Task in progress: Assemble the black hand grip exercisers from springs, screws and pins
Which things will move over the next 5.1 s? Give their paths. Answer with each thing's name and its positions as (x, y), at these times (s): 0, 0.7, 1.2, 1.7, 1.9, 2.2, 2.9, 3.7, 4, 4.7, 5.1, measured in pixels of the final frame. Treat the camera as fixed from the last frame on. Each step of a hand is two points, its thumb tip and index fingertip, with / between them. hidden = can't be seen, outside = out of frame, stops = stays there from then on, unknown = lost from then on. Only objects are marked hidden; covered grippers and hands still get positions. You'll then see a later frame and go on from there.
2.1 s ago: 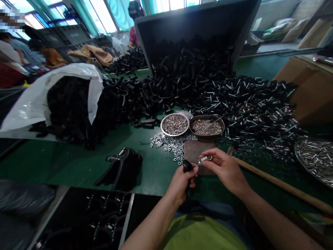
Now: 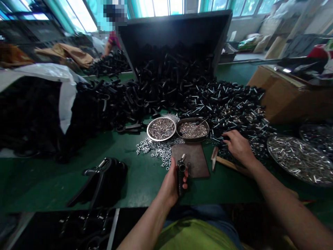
wooden-handled hammer: (242, 169) (242, 169) (242, 169) (242, 169) (242, 169) (242, 169) (242, 169) (242, 169) (242, 169) (242, 169) (246, 175)
black hand grip handle: (181, 179) (175, 176) (173, 171) (180, 169) (183, 170) (182, 170) (181, 172) (174, 163) (174, 174) (179, 164) (184, 167)
steel coil spring: (183, 159) (172, 159) (171, 155) (181, 158) (186, 159) (186, 160) (183, 157) (179, 154) (174, 152) (186, 155) (190, 159)
adjusting screw with black knob: (225, 138) (183, 167) (181, 166) hidden hidden hidden hidden hidden hidden hidden hidden
left hand: (176, 158)/(187, 168) (175, 163)/(177, 168) (175, 163)/(174, 162) (185, 176)/(176, 164) (188, 178)/(181, 164) (187, 180)/(180, 163) (186, 177)/(180, 167) (180, 163)/(174, 154) (165, 156)/(173, 161) (189, 171)/(185, 156) (188, 177)/(183, 160)
right hand: (225, 140)/(222, 137) (185, 165)/(181, 161) (183, 161)/(181, 163) (167, 129)/(167, 131) (159, 124)/(158, 125) (160, 121)/(158, 121) (181, 166)/(180, 168) (197, 128)/(196, 129) (185, 154)/(186, 153) (188, 162)/(187, 163) (219, 163)/(222, 159)

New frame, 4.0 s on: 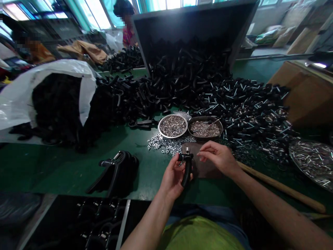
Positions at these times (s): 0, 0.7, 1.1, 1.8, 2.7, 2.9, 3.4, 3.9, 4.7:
wooden-handled hammer: (271, 183) (271, 183) (270, 182) (229, 155) (275, 183) stops
black hand grip handle: (187, 172) (192, 163) (195, 167) (195, 166) (213, 174) (215, 179) (213, 177) (214, 191) (209, 191)
steel coil spring: (187, 151) (199, 154) (202, 159) (201, 157) (211, 153) (212, 156) (211, 154) (205, 161) (202, 165)
black hooked grip handle: hidden hidden hidden hidden (143, 124) (152, 123) (160, 136) (192, 174) (190, 176)
left hand: (178, 154)/(186, 159) (203, 171)/(197, 155) (200, 177)/(195, 159) (201, 176)/(194, 160) (191, 151)/(191, 145) (152, 123)/(156, 118) (167, 128)/(162, 125) (214, 185)/(197, 168) (205, 185)/(189, 157)
right hand: (199, 154)/(200, 153) (200, 162)/(199, 163) (233, 165)/(237, 161) (229, 163)/(220, 158) (212, 162)/(208, 159) (212, 163)/(209, 164) (215, 156)/(210, 158) (206, 172)/(202, 174) (197, 170)/(197, 174)

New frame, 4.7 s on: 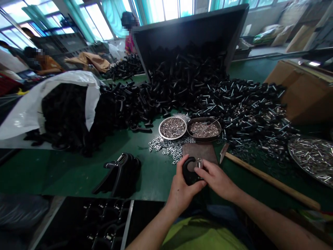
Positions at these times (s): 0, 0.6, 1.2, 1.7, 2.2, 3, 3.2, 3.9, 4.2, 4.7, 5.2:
wooden-handled hammer: (266, 178) (266, 178) (266, 178) (266, 178) (266, 178) (266, 178) (260, 174) (228, 169) (241, 187) (234, 184) (279, 189)
black hand grip handle: (207, 187) (207, 180) (205, 181) (205, 181) (205, 181) (206, 181) (207, 177) (207, 179) (207, 180) (205, 182) (191, 174)
steel coil spring: (200, 164) (198, 161) (197, 160) (197, 160) (197, 160) (198, 161) (193, 159) (196, 159) (197, 159) (196, 155) (196, 150)
black hooked grip handle: (188, 174) (193, 164) (190, 176) (190, 176) (190, 176) (192, 171) (192, 179) (191, 178) (191, 170) (190, 169) (194, 166)
left hand: (203, 182)/(187, 156) (202, 172)/(196, 155) (173, 125)/(173, 125) (176, 124)/(176, 124) (179, 141)/(180, 140) (199, 169)/(199, 171) (196, 165)/(196, 168) (197, 168)/(197, 168) (193, 176)/(190, 174) (192, 176)/(190, 173) (196, 171)/(195, 163)
right hand: (195, 168)/(196, 172) (199, 163)/(203, 166) (177, 122)/(177, 122) (191, 131)/(188, 130) (201, 149)/(199, 151) (211, 157)/(207, 151) (242, 167)/(245, 162) (223, 167)/(215, 160) (246, 182)/(239, 176) (231, 183)/(221, 168) (252, 177)/(247, 166)

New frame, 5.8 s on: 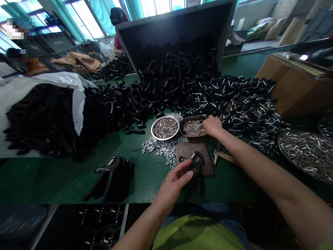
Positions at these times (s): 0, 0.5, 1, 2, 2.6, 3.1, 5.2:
wooden-handled hammer: (229, 158) (229, 158) (229, 158) (229, 158) (240, 163) (228, 159) hidden
black hand grip handle: (182, 167) (185, 172) (185, 172) (184, 174) (184, 176) (185, 175) hidden
left hand: (192, 172)/(192, 162) (199, 133)/(198, 132) (197, 133)/(197, 132) (194, 164)/(194, 163) (196, 164)/(193, 162) (195, 164)/(192, 160) (94, 168)/(106, 180)
right hand: (204, 128)/(205, 128) (208, 128)/(205, 127) (198, 151)/(197, 153) (201, 153)/(198, 149) (235, 162)/(229, 152) (225, 162)/(218, 149) unknown

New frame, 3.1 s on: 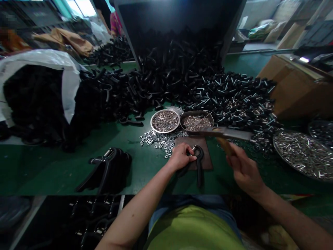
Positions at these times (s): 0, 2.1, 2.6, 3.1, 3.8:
stack of assembled black hand grips: (108, 169) (103, 170) (112, 177) (87, 189) (31, 222)
left hand: (195, 158)/(192, 154) (89, 158)/(102, 172) (121, 195)/(121, 175) unknown

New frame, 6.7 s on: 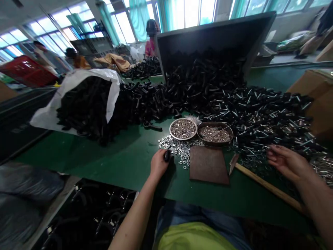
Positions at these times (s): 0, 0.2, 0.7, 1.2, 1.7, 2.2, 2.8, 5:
black hand grip handle: (167, 156) (169, 154) (188, 167) (194, 181) (203, 183) (202, 173) (200, 180) hidden
steel coil spring: (268, 147) (261, 148) (219, 171) (209, 168) (209, 169) (212, 167) (202, 162) hidden
left hand: (172, 156)/(171, 154) (172, 155)/(171, 155) (203, 166)/(201, 166) (204, 179)/(206, 178) (214, 182)/(211, 178) (211, 174)/(209, 174) (204, 167)/(208, 176) unknown
right hand: (269, 147)/(268, 149) (264, 148)/(261, 148) (218, 172)/(217, 167) (210, 171)/(209, 165) (211, 171)/(207, 165) (213, 170)/(208, 166) (228, 150)/(227, 152) (206, 171)/(200, 169)

